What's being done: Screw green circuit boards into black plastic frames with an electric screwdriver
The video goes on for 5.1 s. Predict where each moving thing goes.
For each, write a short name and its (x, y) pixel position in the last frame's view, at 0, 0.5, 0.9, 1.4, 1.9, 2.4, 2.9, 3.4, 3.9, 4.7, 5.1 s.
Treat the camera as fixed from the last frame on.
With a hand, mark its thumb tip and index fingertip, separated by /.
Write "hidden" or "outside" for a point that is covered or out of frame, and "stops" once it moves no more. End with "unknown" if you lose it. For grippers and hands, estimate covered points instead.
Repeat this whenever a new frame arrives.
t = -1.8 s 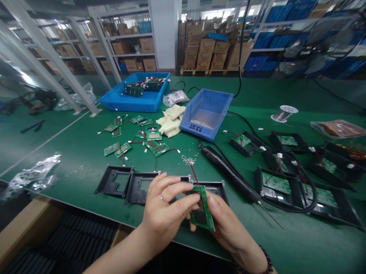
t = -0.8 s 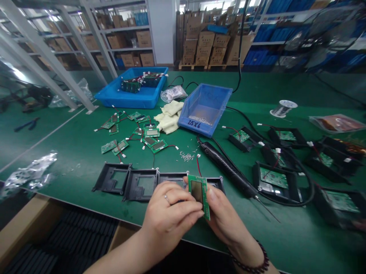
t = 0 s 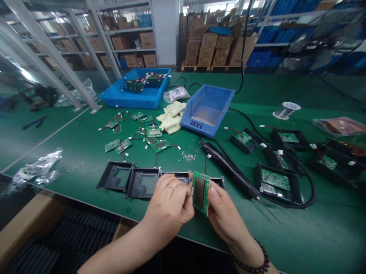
green circuit board with display and red wire: (200, 192) (198, 200) (196, 207) (193, 217) (214, 186) (207, 187) stops
green circuit board with display and red wire: (161, 145) (161, 145) (161, 145) (161, 145) (161, 145) (161, 145) (161, 145) (161, 145) (162, 148) (174, 222) (176, 233)
left hand: (185, 190)/(190, 202) (27, 169)/(28, 172) (63, 177)/(64, 176) (191, 209)/(194, 205) (197, 207)/(201, 204) (198, 208)/(202, 211) (198, 208)/(202, 211) (199, 211)/(203, 211) (150, 204)/(161, 195) (164, 213)/(165, 205) (166, 220)/(170, 218)

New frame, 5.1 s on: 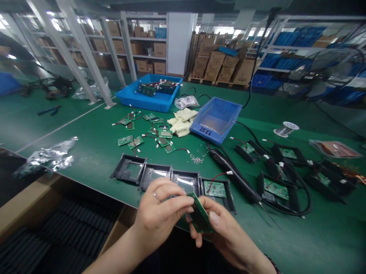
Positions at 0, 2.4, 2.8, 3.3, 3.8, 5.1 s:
green circuit board with display and red wire: (200, 214) (179, 205) (187, 180) (184, 180) (184, 177) (184, 177)
green circuit board with display and red wire: (165, 143) (165, 143) (165, 143) (165, 143) (165, 143) (196, 202)
left hand: (190, 203)/(194, 202) (183, 201)/(182, 202) (170, 191)/(175, 190) (173, 194)/(178, 194) (172, 196)/(178, 195) (185, 199)/(180, 185)

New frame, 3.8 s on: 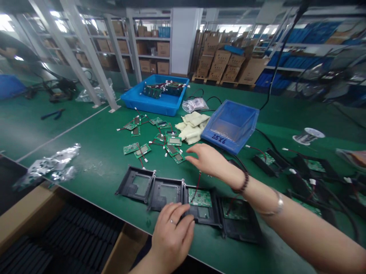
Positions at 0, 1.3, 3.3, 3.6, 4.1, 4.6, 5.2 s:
green circuit board with display and red wire: (174, 153) (230, 248) hidden (159, 216) (164, 190) (163, 186) (165, 191)
green circuit board with display and red wire: (174, 141) (174, 141) (174, 141) (174, 141) (174, 141) (174, 141) (171, 150)
left hand: (188, 220)/(194, 219) (213, 239)/(202, 215) (103, 174)/(100, 166) (167, 200)/(166, 201) (147, 188)/(152, 185) (149, 191)/(154, 191) (145, 193)/(151, 192)
right hand: (187, 160)/(187, 158) outside/(203, 217) unknown

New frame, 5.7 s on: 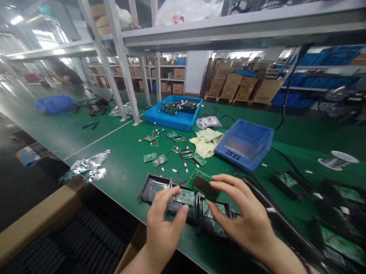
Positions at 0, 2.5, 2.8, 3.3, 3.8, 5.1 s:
green circuit board with display and red wire: (204, 185) (208, 208) (198, 209) (179, 205) (170, 204) (158, 185)
left hand: (180, 202)/(179, 192) (208, 241)/(205, 221) (183, 215)/(189, 211) (169, 198)/(168, 200) (149, 198)/(155, 187) (132, 185)/(130, 176)
right hand: (214, 194)/(210, 184) (207, 206)/(200, 200) (198, 201)/(195, 199) (193, 216)/(174, 205) (172, 206)/(167, 201) (161, 189)/(162, 190)

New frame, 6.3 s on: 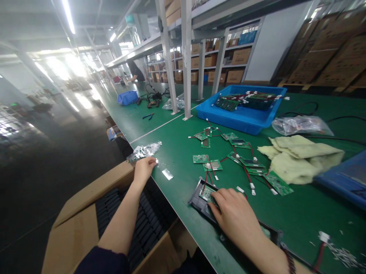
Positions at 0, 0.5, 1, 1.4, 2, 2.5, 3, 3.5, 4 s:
small clear protective film: (168, 174) (168, 174) (167, 173) (168, 174) (168, 175) (170, 175) (164, 170) (159, 166) (154, 161)
left hand: (157, 159)/(155, 161) (161, 173)/(161, 164) (168, 175)/(166, 167) (168, 175)/(168, 170) (165, 171)/(167, 171) (171, 176)/(172, 175) (172, 179)/(169, 178) (173, 178)/(173, 177) (155, 157)/(155, 160)

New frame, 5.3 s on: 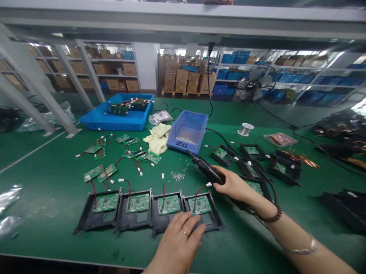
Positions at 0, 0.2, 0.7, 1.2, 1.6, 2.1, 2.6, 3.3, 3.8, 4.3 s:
black electric screwdriver: (224, 183) (257, 141) (213, 138) (264, 166) (290, 193) (297, 194) (276, 186) hidden hidden (244, 150)
left hand: (195, 237)/(205, 229) (195, 234)/(202, 232) (195, 235)/(201, 236) (188, 202)/(186, 196) (206, 211)/(204, 215) (212, 223)/(208, 213) (213, 226)/(206, 212) (218, 242)/(206, 220) unknown
right hand: (216, 183)/(208, 169) (234, 159)/(227, 136) (195, 141)/(200, 131) (253, 159)/(264, 136) (289, 188)/(284, 153) (251, 187)/(266, 166) (234, 185)/(243, 171) unknown

